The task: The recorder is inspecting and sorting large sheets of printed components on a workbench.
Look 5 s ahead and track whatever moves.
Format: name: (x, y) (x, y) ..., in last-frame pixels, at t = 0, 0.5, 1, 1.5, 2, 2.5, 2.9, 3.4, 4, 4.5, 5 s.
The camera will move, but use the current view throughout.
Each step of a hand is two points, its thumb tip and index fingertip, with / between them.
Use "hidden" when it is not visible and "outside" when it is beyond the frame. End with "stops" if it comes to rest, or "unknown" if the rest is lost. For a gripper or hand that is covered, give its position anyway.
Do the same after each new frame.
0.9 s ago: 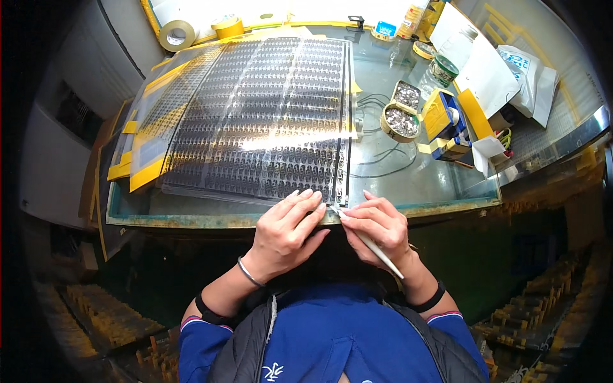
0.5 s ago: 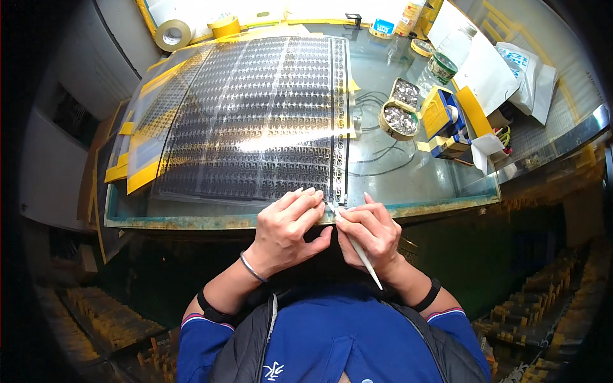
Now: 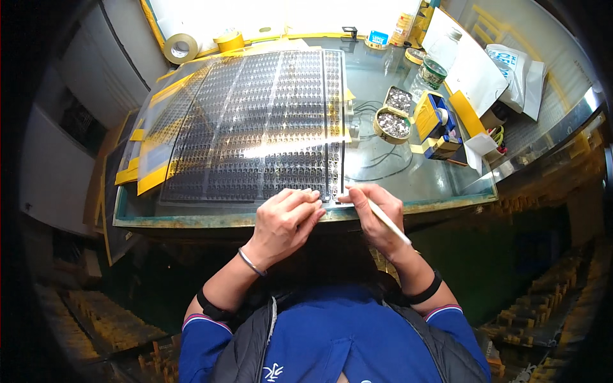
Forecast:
white-handled craft knife: (381, 215) (356, 219) (351, 217) (356, 215) (352, 212) (358, 212) (357, 207) (340, 206) (342, 206) (414, 193) (401, 190)
left hand: (321, 214)/(318, 204) (322, 201)/(318, 195) (322, 196)/(320, 191) (320, 219)/(321, 206) (323, 215)/(321, 210) (323, 214)/(321, 210) (324, 205)/(323, 204) (317, 203)/(314, 199) (316, 203)/(319, 199) (330, 168)/(329, 161) (384, 109)/(385, 103)
right hand: (347, 196)/(349, 191) (333, 205)/(334, 188) (332, 206)/(337, 187) (333, 205)/(335, 195) (336, 202)/(343, 202) (342, 196)/(352, 199) (344, 196)/(350, 194) (330, 200)/(338, 191) (335, 203)/(339, 191) (395, 173)/(404, 180) (388, 181)/(396, 178)

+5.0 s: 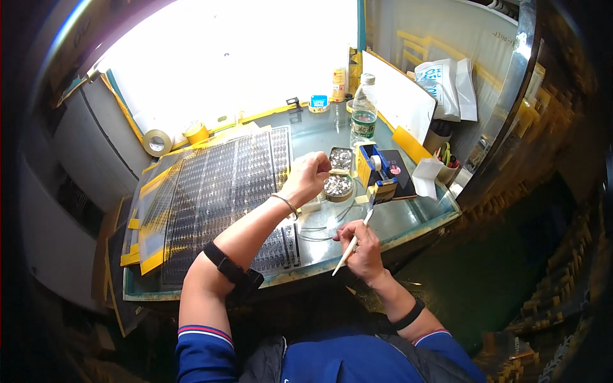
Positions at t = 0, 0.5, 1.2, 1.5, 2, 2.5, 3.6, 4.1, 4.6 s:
white-handled craft knife: (354, 239) (352, 241) (456, 250) (449, 253) (347, 282) (339, 281) (331, 264) (326, 270) (327, 269)
left hand: (327, 173)/(326, 167) (321, 176)/(319, 170) (258, 272)/(254, 256) (264, 275)/(262, 258) (294, 285)/(292, 270) (294, 286)/(293, 272) (295, 272)/(291, 269) (295, 266)/(293, 263) (292, 265)/(290, 261)
right hand: (341, 234)/(346, 231) (339, 235)/(344, 232) (455, 232)/(458, 237) (450, 234)/(453, 231) (328, 274)/(320, 267) (320, 278)/(314, 273) (308, 253)/(303, 239) (301, 271)/(302, 254) (304, 268)/(303, 255)

